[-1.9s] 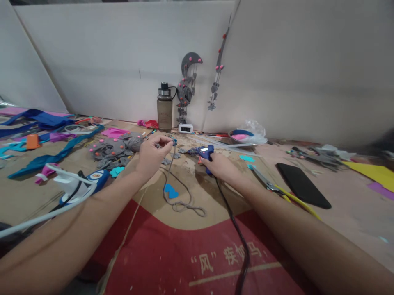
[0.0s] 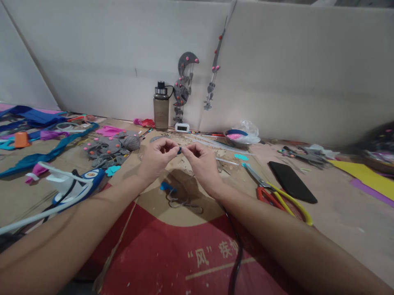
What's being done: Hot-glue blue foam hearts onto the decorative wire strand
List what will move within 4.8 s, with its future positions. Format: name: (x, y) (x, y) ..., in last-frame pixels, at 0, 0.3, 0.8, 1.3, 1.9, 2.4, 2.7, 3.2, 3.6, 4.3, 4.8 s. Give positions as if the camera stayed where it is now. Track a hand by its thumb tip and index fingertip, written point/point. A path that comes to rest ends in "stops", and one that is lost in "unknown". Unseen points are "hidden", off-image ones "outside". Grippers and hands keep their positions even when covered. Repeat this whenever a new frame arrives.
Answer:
left hand: (181, 148)/(178, 150) (182, 148)/(181, 150) (181, 152)/(184, 152) (179, 149)/(181, 151) (181, 149)/(181, 151) (181, 149)/(181, 151) (182, 149)/(182, 151) (183, 147)/(182, 155) (182, 155)/(185, 156) (180, 154)/(180, 155) (179, 148)/(178, 150)
right hand: (183, 148)/(183, 153) (184, 148)/(184, 150) (186, 152)/(185, 152) (185, 151)/(186, 156) (184, 149)/(187, 157) (184, 150)/(187, 158) (184, 150)/(187, 154) (187, 150)/(187, 153) (187, 155)/(185, 156) stops

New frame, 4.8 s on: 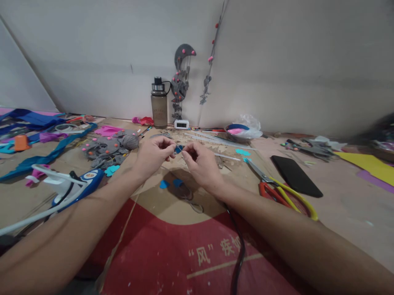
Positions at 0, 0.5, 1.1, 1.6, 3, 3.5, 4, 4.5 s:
blue hot glue gun: hidden (208, 150) (196, 152) (201, 144) (188, 141) (186, 144) stops
grey strand with blue foam heart: (178, 150) (170, 140) (160, 135) stops
left hand: (177, 145)/(176, 148) (167, 137)/(166, 139) (157, 132)/(156, 136) (157, 133)/(153, 138) (159, 134)/(159, 136) stops
right hand: (184, 152)/(184, 155) (185, 150)/(183, 156) (200, 160)/(204, 154) (201, 153)/(201, 153) (187, 154)/(184, 151) (186, 157)/(183, 150) stops

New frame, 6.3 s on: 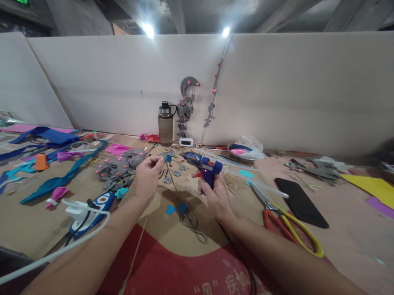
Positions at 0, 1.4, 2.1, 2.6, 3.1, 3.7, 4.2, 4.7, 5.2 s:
blue hot glue gun: (206, 166) (216, 179) (216, 179) (216, 179) (216, 179) (216, 179) (216, 179) (216, 179) (205, 172)
grey strand with blue foam heart: (169, 160) (177, 165) (178, 168) (181, 169) (182, 171) (179, 172) (184, 172) (173, 166) (168, 162)
left hand: (164, 158)/(164, 161) (172, 164)/(172, 165) (177, 166)/(176, 168) (179, 164)/(180, 166) (183, 169)/(182, 172) (179, 167)/(177, 171) (184, 169)/(183, 172) (174, 163)/(171, 166) (167, 160)/(164, 163)
right hand: (202, 177)/(198, 174) (180, 167)/(182, 169) (181, 165)/(185, 168) (184, 165)/(185, 168) (184, 169)/(185, 171) (182, 170)/(182, 172) (185, 169)/(186, 172) (185, 169)/(185, 175) (208, 179)/(212, 178)

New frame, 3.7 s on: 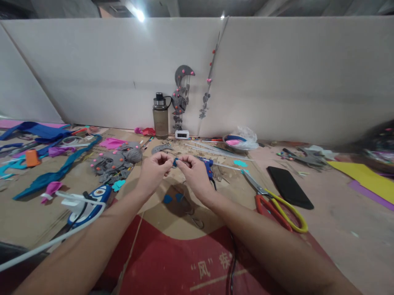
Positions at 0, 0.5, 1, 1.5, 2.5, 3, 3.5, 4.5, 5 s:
blue hot glue gun: (209, 166) (209, 166) (209, 166) (201, 163) (192, 159) (183, 155) stops
grey strand with blue foam heart: (175, 162) (179, 162) (168, 157) (163, 154) (161, 153) (162, 155) (163, 155) (163, 155) (160, 152)
left hand: (174, 158)/(172, 162) (179, 159)/(178, 163) (169, 154)/(166, 158) (162, 151)/(160, 154) (161, 151)/(158, 155) (162, 151)/(159, 155) (162, 151)/(160, 156) (162, 152)/(161, 155) (160, 150)/(158, 154)
right hand: (177, 160)/(177, 163) (180, 160)/(181, 162) (181, 160)/(180, 166) (204, 170)/(207, 169) unknown

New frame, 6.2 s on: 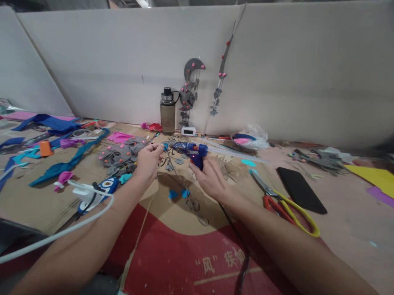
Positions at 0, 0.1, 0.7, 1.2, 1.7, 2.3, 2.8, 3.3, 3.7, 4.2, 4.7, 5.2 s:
blue hot glue gun: (193, 151) (194, 151) (198, 149) (207, 160) (221, 164) stops
grey strand with blue foam heart: (166, 147) (166, 148) (166, 148) (172, 150) (175, 152) (180, 156) (183, 159) stops
left hand: (166, 146)/(163, 149) (166, 146)/(164, 149) (165, 145)/(164, 149) (171, 148)/(169, 151) (174, 151)/(174, 152) (180, 155)/(178, 158) (182, 158)/(180, 160) (183, 155)/(185, 158) (183, 162)/(185, 161) (179, 160)/(181, 161) stops
right hand: (191, 161)/(190, 164) (190, 161)/(190, 166) (196, 159)/(195, 158) (208, 158)/(213, 162) (179, 159)/(182, 155) (184, 154)/(186, 155) (185, 155)/(184, 156) (191, 157)/(189, 159) (188, 161)/(187, 161) (189, 157)/(185, 158) (187, 158)/(188, 163) (187, 157)/(188, 159)

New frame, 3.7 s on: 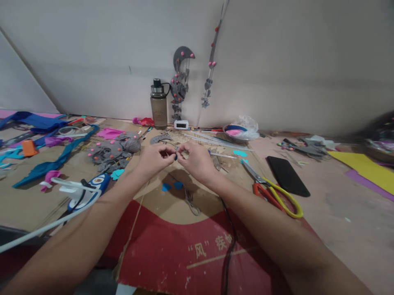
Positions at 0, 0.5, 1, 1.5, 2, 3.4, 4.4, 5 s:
grey strand with blue foam heart: (176, 156) (174, 153) (173, 153) (174, 153) (177, 156) (175, 153) (178, 156) (171, 164)
left hand: (174, 155)/(176, 154) (170, 154)/(172, 155) (170, 152)/(171, 153) (172, 153)/(173, 154) (176, 152)/(178, 155) (174, 152)/(174, 154) (167, 147)/(167, 152) (165, 152)/(167, 155)
right hand: (179, 154)/(178, 155) (179, 150)/(176, 151) (177, 151)/(179, 156) (177, 150)/(178, 153) (181, 153)/(181, 155) (177, 152)/(181, 159) (181, 154)/(182, 156) (175, 163)/(174, 165)

